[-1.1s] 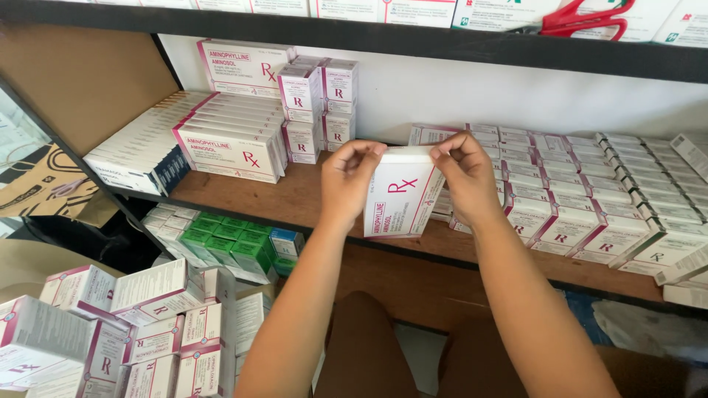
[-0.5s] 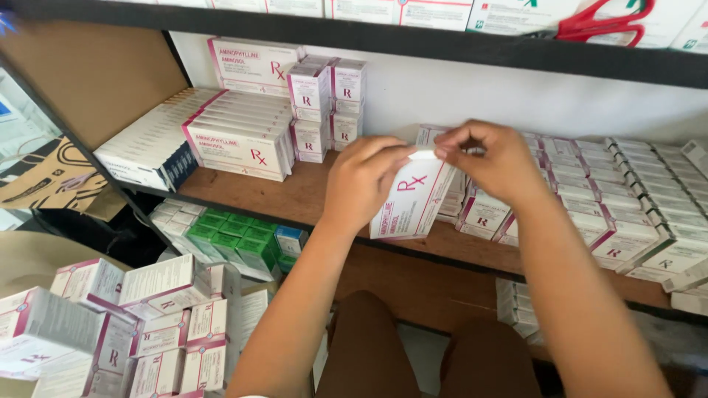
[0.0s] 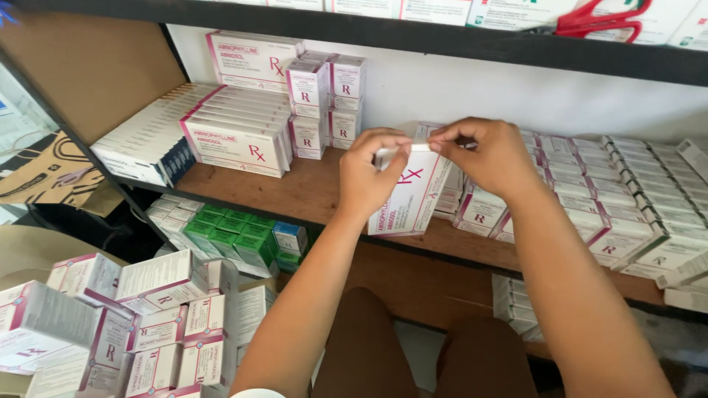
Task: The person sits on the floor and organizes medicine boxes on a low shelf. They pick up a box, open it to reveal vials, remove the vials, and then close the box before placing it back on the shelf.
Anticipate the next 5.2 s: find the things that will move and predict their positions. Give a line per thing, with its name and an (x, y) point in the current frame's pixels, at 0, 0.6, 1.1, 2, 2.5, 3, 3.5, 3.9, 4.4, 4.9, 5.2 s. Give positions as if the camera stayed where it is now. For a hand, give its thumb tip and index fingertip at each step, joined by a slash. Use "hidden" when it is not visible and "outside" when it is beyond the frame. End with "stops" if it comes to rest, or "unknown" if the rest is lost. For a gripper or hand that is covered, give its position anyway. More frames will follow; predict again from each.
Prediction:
left hand: (406, 149)/(406, 140) (399, 151)/(402, 145) (396, 151)/(396, 139) (393, 151)/(389, 132) (394, 153)/(389, 133) (392, 154)/(387, 134) (392, 152)/(385, 133) (390, 156)/(384, 133) (388, 155)/(381, 134) (385, 154)/(379, 145) (386, 153)/(379, 143)
right hand: (435, 145)/(437, 139) (436, 142)/(437, 141) (435, 147)/(437, 145) (431, 146)/(433, 139) (427, 146)/(431, 140) (427, 142)/(431, 138) (422, 146)/(426, 142) (404, 156)/(415, 145) (397, 157)/(394, 147) (404, 157)/(379, 148) (400, 156)/(375, 142)

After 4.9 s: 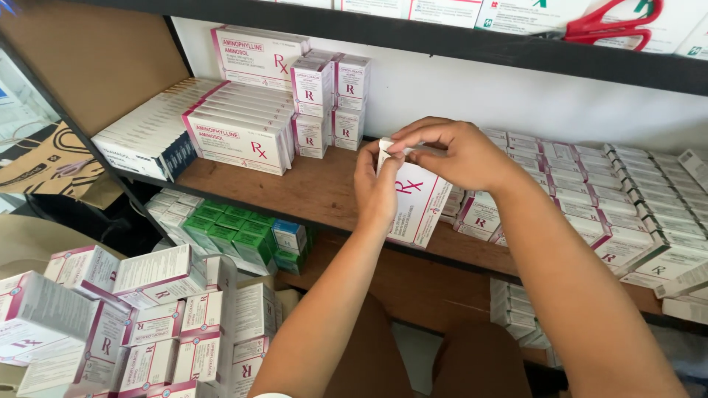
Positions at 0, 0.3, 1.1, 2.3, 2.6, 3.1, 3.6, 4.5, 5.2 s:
white and pink Aminophylline box: (414, 197) (414, 198) (415, 198) (381, 218) (386, 210) (395, 212) (408, 208) (448, 161) (448, 161)
left hand: (397, 154)/(391, 145) (398, 153)/(391, 144) (395, 159)/(393, 153) (362, 241)/(315, 196) (366, 246)/(304, 209) (355, 240)/(326, 218) (378, 212)/(340, 196) (390, 195)/(403, 183) (411, 212)/(400, 188)
right hand: (417, 158)/(392, 148) (414, 157)/(389, 142) (419, 168)/(398, 154) (408, 255)/(443, 200) (418, 237)/(437, 207) (436, 225)/(456, 209) (429, 263)/(455, 241) (399, 257)/(427, 216) (430, 220)/(433, 197)

